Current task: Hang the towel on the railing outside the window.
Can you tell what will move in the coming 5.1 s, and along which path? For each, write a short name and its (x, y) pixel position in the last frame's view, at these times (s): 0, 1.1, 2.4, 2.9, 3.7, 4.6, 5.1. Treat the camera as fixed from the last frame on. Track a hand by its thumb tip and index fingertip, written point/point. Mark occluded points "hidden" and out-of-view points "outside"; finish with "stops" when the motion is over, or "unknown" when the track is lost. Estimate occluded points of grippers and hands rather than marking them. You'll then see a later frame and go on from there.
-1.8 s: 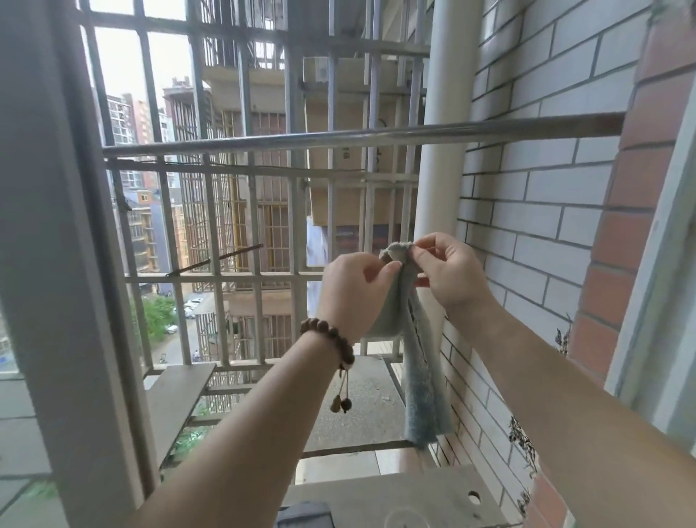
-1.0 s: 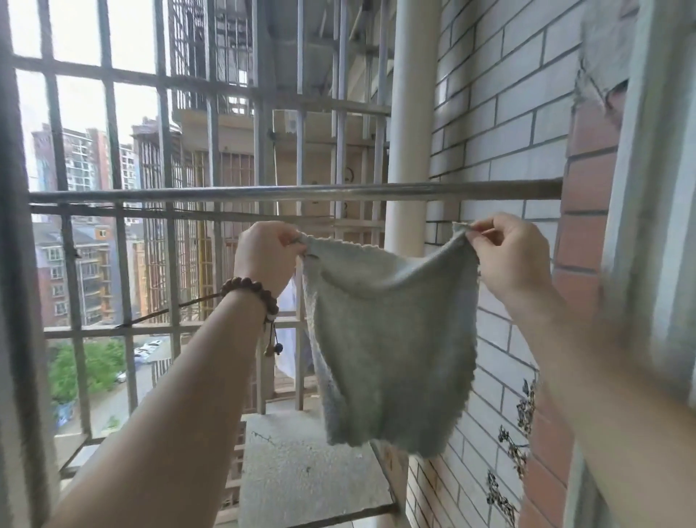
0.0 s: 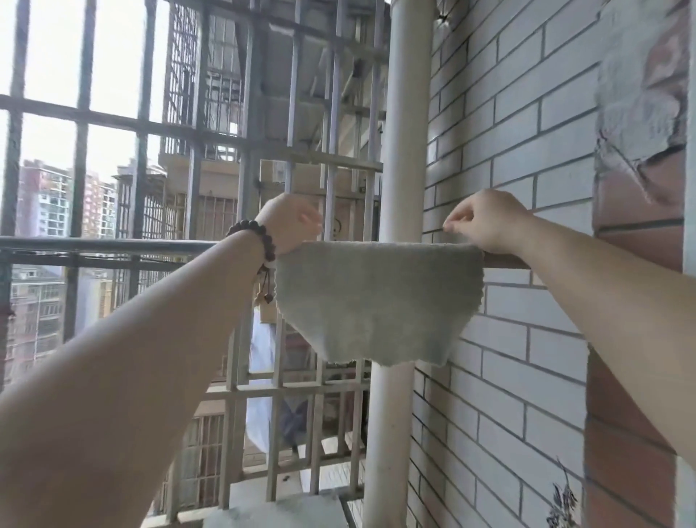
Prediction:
left hand: (316, 228)/(321, 223) (321, 231)/(319, 242) (295, 287)/(288, 291) (295, 303)/(292, 309) (286, 323)/(264, 293) outside unknown
right hand: (445, 223)/(445, 227) (447, 234)/(448, 240) (462, 298)/(480, 292) (459, 322)/(460, 332) (448, 340)/(476, 306) outside unknown

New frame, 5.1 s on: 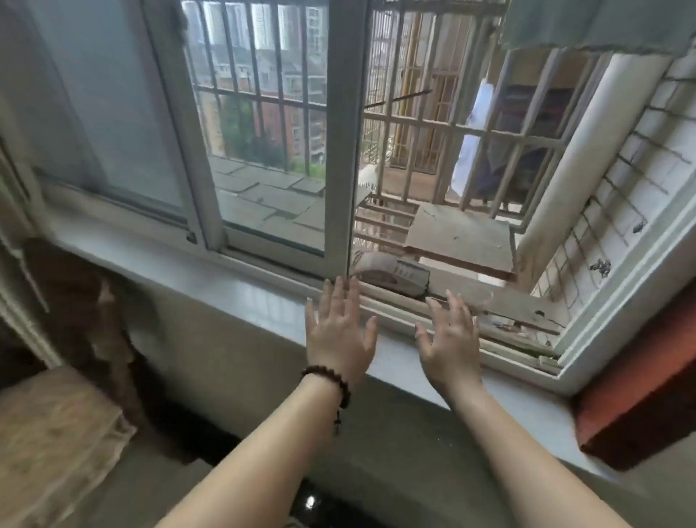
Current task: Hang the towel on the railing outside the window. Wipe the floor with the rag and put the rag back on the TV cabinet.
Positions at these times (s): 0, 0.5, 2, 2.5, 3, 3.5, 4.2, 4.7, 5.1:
left hand: (372, 313)/(353, 274) outside unknown
right hand: (420, 320)/(428, 298) (115, 491)/(117, 447) unknown

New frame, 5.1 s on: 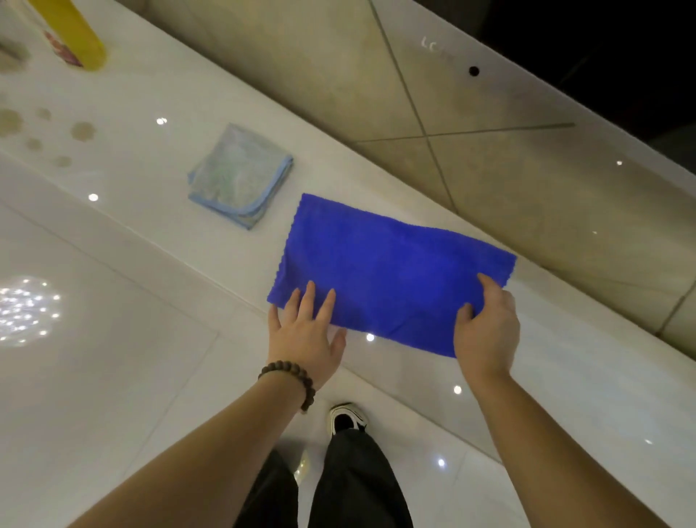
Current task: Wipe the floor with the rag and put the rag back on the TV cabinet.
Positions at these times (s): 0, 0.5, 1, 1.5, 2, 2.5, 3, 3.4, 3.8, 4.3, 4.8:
dark blue rag: (389, 274) (330, 252) (345, 256) (200, 275) outside outside outside outside outside outside outside
left hand: (346, 322)/(332, 283) (249, 293)/(223, 254) (224, 321)/(194, 289) (42, 410)/outside unknown
right hand: (471, 304)/(483, 273) (297, 264)/(313, 226) (289, 289)/(310, 243) (214, 321)/(193, 290) outside outside outside outside outside outside outside

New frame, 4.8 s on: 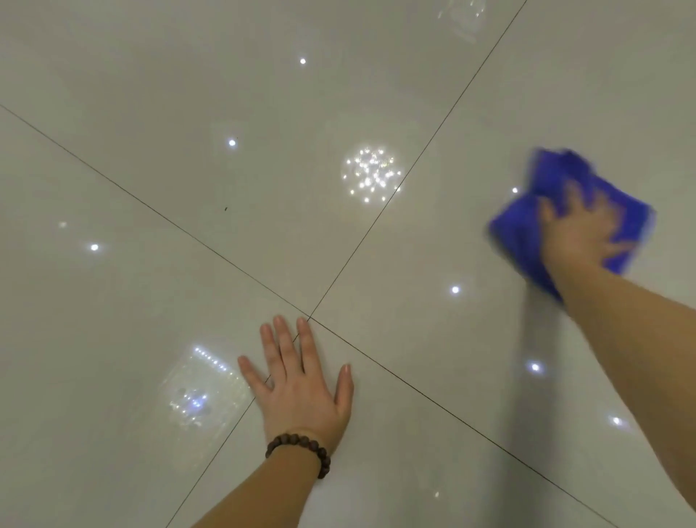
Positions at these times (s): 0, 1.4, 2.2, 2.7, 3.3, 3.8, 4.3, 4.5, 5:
dark blue rag: (570, 221) outside (675, 477) (578, 492) outside outside outside outside outside
left hand: (338, 365)/(297, 325) (484, 519)/(450, 442) (495, 527)/(453, 451) (493, 525)/(450, 448) outside/(450, 451) outside/(471, 527) outside outside outside
right hand: (541, 204)/(570, 188) outside/(522, 495) (631, 461)/(661, 425) (545, 509)/(553, 451) outside outside outside outside outside

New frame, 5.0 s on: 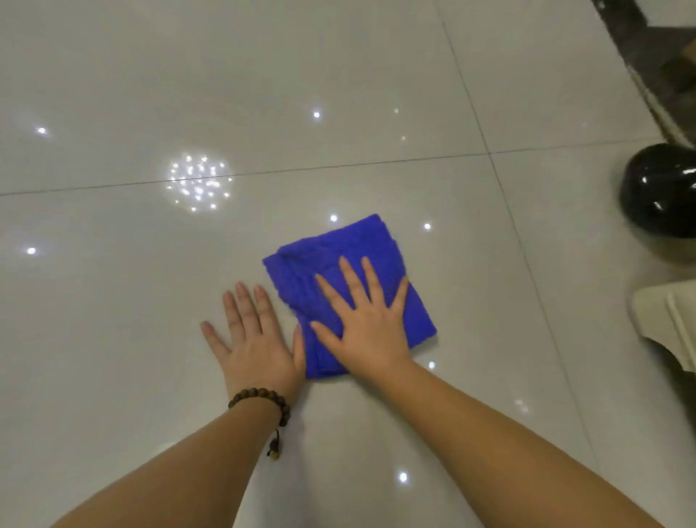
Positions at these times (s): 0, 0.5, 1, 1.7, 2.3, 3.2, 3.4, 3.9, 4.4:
dark blue rag: (349, 295) (396, 251) (151, 364) (82, 278) outside (216, 389) (162, 461) (350, 467) (374, 400)
left hand: (297, 327)/(256, 293) (108, 411)/(41, 399) (44, 457)/outside (47, 460)/outside outside outside outside outside/(234, 495) outside/(223, 496)
right hand: (318, 320)/(327, 275) (360, 265)/(374, 226) (150, 405)/(113, 369) (46, 309)/(50, 258) outside (172, 413)/(198, 359) (142, 514)/(137, 451) (311, 498)/(328, 432) (331, 421)/(356, 367)

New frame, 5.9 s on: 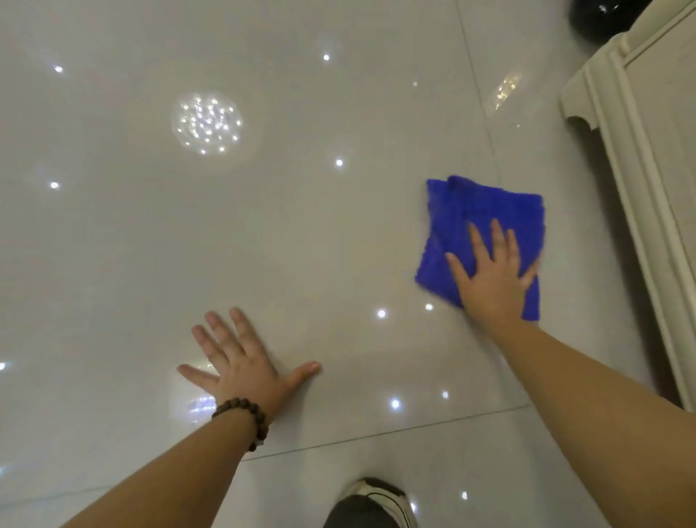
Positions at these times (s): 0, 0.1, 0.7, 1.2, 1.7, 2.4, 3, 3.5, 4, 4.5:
dark blue rag: (484, 246) (543, 265) (576, 350) (564, 362) (505, 389) (124, 479) (35, 315) (31, 314) (169, 336) outside
left hand: (319, 353)/(224, 309) (321, 354)/(226, 309) (319, 360)/(228, 310) (319, 362)/(228, 312) (250, 427)/(166, 372) outside outside outside outside outside
right hand: (449, 255)/(473, 225) (510, 260)/(544, 249) (539, 337)/(578, 332) (528, 359)/(564, 352) (470, 386)/(508, 363) (117, 525)/(93, 477) (14, 345)/(7, 300) (12, 344)/(4, 300) (145, 363)/(153, 315) outside

